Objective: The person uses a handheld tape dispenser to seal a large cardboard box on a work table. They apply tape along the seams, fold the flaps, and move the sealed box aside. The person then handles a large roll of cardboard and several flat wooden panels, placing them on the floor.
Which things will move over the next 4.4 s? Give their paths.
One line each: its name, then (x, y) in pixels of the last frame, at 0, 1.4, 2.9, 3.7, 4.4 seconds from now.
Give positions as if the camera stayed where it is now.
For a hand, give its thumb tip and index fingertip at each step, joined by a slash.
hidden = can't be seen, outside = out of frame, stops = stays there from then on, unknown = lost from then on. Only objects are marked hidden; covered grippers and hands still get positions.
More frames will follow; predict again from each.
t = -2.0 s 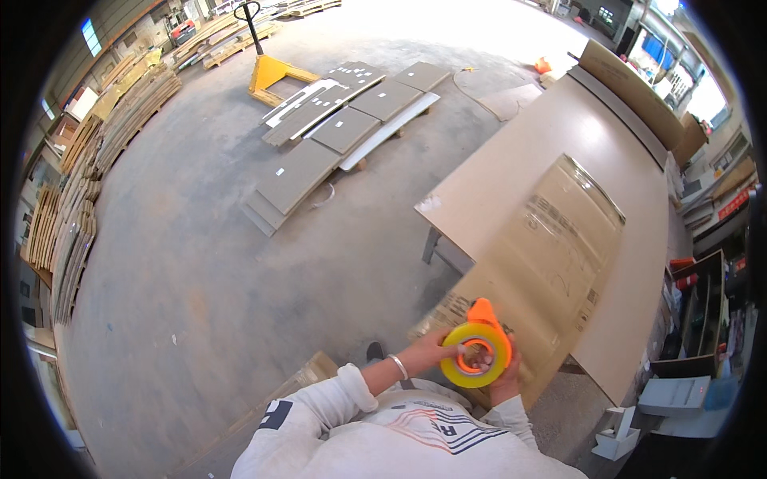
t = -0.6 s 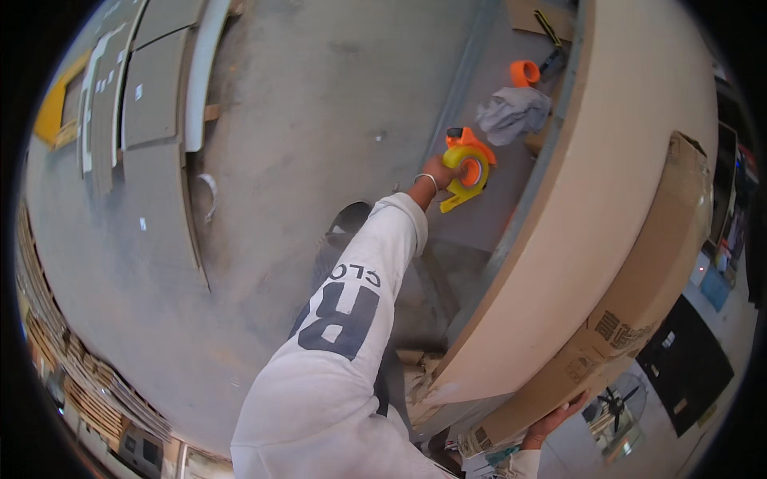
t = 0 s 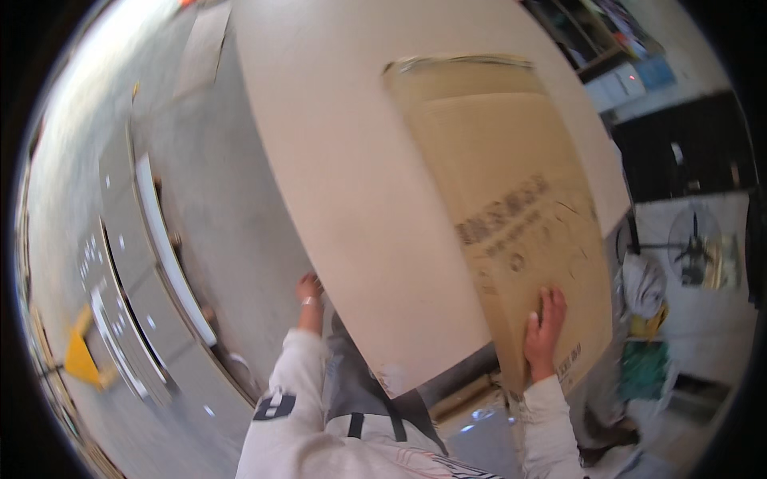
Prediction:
flat taped cardboard box: (515, 216) (472, 311) (462, 318) (494, 389) (523, 417)
left hand: (313, 269)/(314, 267) (430, 349)/(426, 345) unknown
right hand: (530, 317)/(545, 293) (531, 417)/(524, 404) (513, 399)/(505, 392) (542, 457)/(537, 454) (519, 429)/(522, 432)

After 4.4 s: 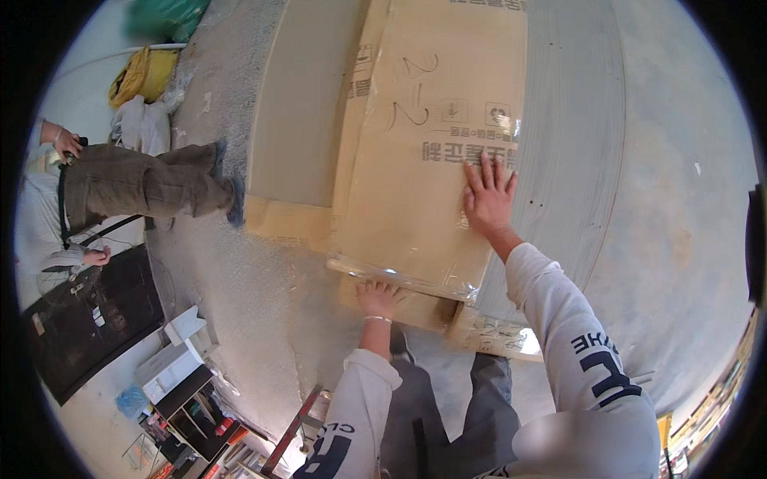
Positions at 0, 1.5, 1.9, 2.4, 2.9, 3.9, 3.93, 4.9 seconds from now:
flat taped cardboard box: (431, 138) (446, 111) (424, 103) (417, 102) (417, 102) hidden hidden hidden
left hand: (356, 278)/(374, 269) (332, 223)/(348, 228) (398, 318)/(399, 318) (501, 422)/(494, 410) (563, 462)/(558, 459) outside/(587, 477) outside outside
right hand: (470, 189)/(470, 161) (469, 256)/(474, 261) (436, 263)/(457, 256) (565, 376)/(567, 371) (552, 340)/(559, 336) outside outside outside

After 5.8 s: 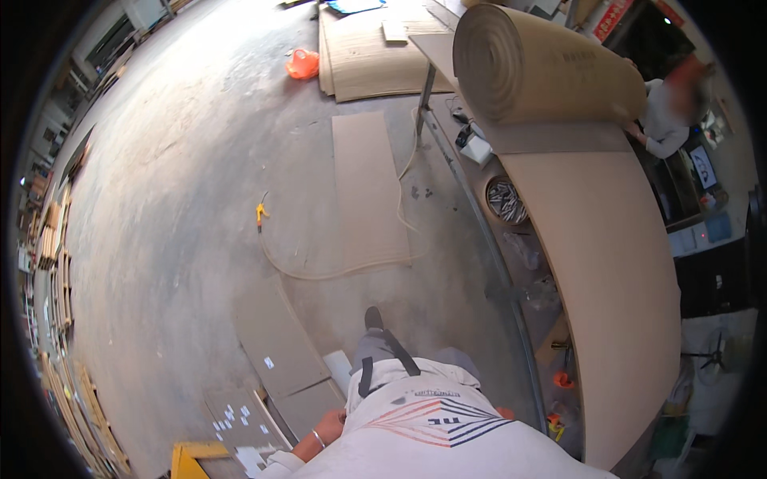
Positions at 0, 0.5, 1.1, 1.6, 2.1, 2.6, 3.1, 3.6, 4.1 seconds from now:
large roll of cardboard: (545, 69) (545, 69) (545, 69) (633, 168) (628, 172) (626, 163) (627, 165) (623, 158) (618, 157)
left hand: (362, 425)/(360, 416) (332, 381)/(332, 376) (383, 284)/(381, 287) (483, 154)/(488, 145) (534, 118)/(545, 100) (542, 111)/(544, 89) (529, 108)/(535, 91) (540, 117)/(543, 96) (556, 118)/(545, 97)
right hand: (488, 410)/(489, 412) (455, 416)/(456, 413) (603, 279)/(613, 265) (605, 296)/(626, 288) (530, 350)/(539, 366) (541, 271)/(560, 279) (550, 238)/(568, 241) (550, 238)/(566, 235) (556, 252)/(572, 245)

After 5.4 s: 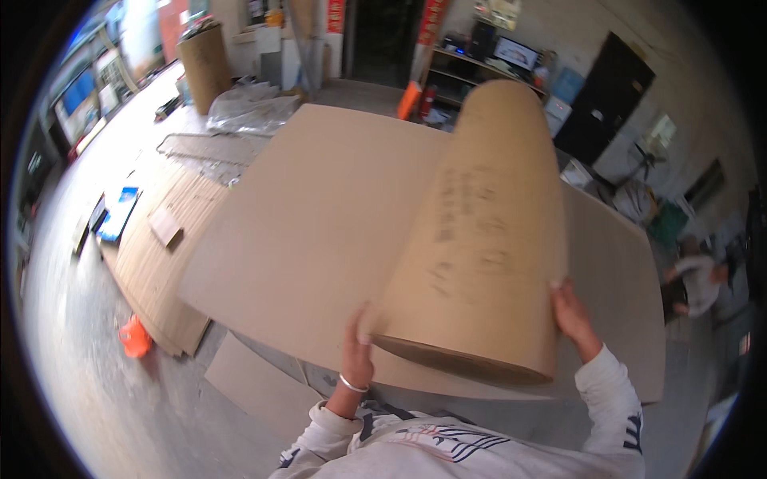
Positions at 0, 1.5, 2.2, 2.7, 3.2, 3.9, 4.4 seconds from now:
large roll of cardboard: (482, 234) (398, 222) (320, 206) (286, 203) (224, 206) (229, 229) (226, 196)
left hand: (373, 334)/(368, 309) (306, 342)/(276, 317) (226, 326)/(223, 315) (170, 281)/(189, 266) (154, 271)/(164, 264) (170, 288)/(181, 282) (163, 289)/(173, 286)
right hand: (553, 286)/(565, 278) (479, 339)/(471, 331) (311, 279)/(360, 255) (347, 283)/(337, 281) (241, 257)/(253, 230) (262, 274)/(277, 256) (237, 273)/(251, 251)

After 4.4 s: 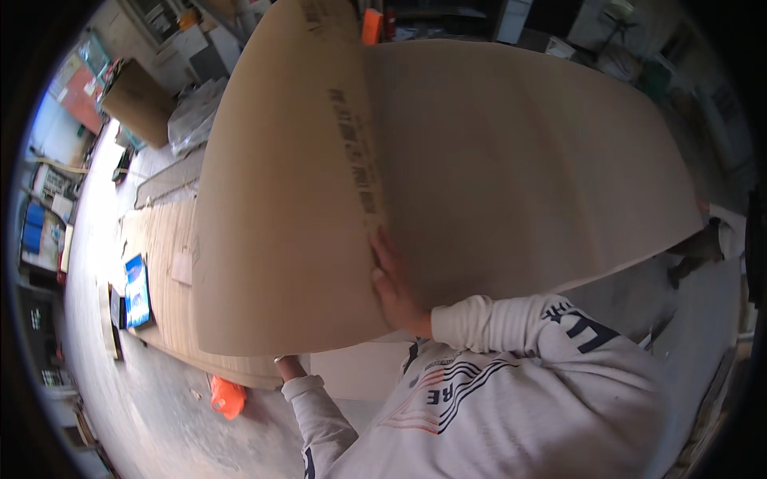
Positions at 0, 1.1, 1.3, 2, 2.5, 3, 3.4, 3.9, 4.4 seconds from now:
large roll of cardboard: (294, 192) (316, 137) (316, 137) hidden hidden hidden hidden hidden hidden
left hand: (252, 338)/(255, 326) (424, 325)/(424, 301) (440, 291)/(440, 264) (544, 246)/(552, 215) (583, 247)/(591, 239) (576, 441)/(572, 439) (539, 462)/(541, 455) outside outside
right hand: (376, 273)/(375, 238) (548, 254)/(558, 239) (542, 254)/(551, 239) (543, 364)/(540, 362) (441, 411)/(438, 411) outside outside outside outside

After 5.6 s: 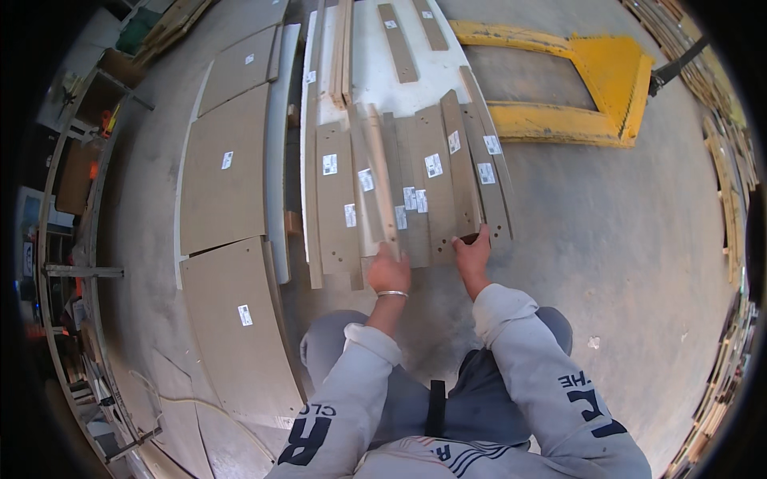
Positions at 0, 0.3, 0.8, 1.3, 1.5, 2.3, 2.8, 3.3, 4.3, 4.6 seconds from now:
narrow wooden strip: (380, 180) (368, 186) (359, 197) (382, 203) (374, 204) (406, 196) (401, 204) (409, 204) (242, 267) (196, 301)
narrow wooden strip: (461, 165) (449, 177) (412, 231) (429, 222) (420, 225) (434, 205) (425, 219) (399, 231) (219, 290) (211, 293)
left hand: (403, 253)/(389, 253) (401, 256)/(390, 245) (403, 247)/(383, 223) (408, 266)/(386, 233) (414, 265)/(379, 237) (398, 255)/(384, 244) (432, 236)/(416, 209) (443, 233)/(433, 213) (350, 228)/(342, 222) (258, 291)/(238, 290)
right hand: (458, 240)/(473, 228) (462, 248)/(477, 233) (444, 257)/(442, 243) (446, 280)/(461, 240) (435, 279)/(450, 239) (425, 262)/(446, 224) (441, 261)/(446, 230) (451, 239)/(455, 217) (367, 290)/(364, 240) (390, 283)/(380, 248)

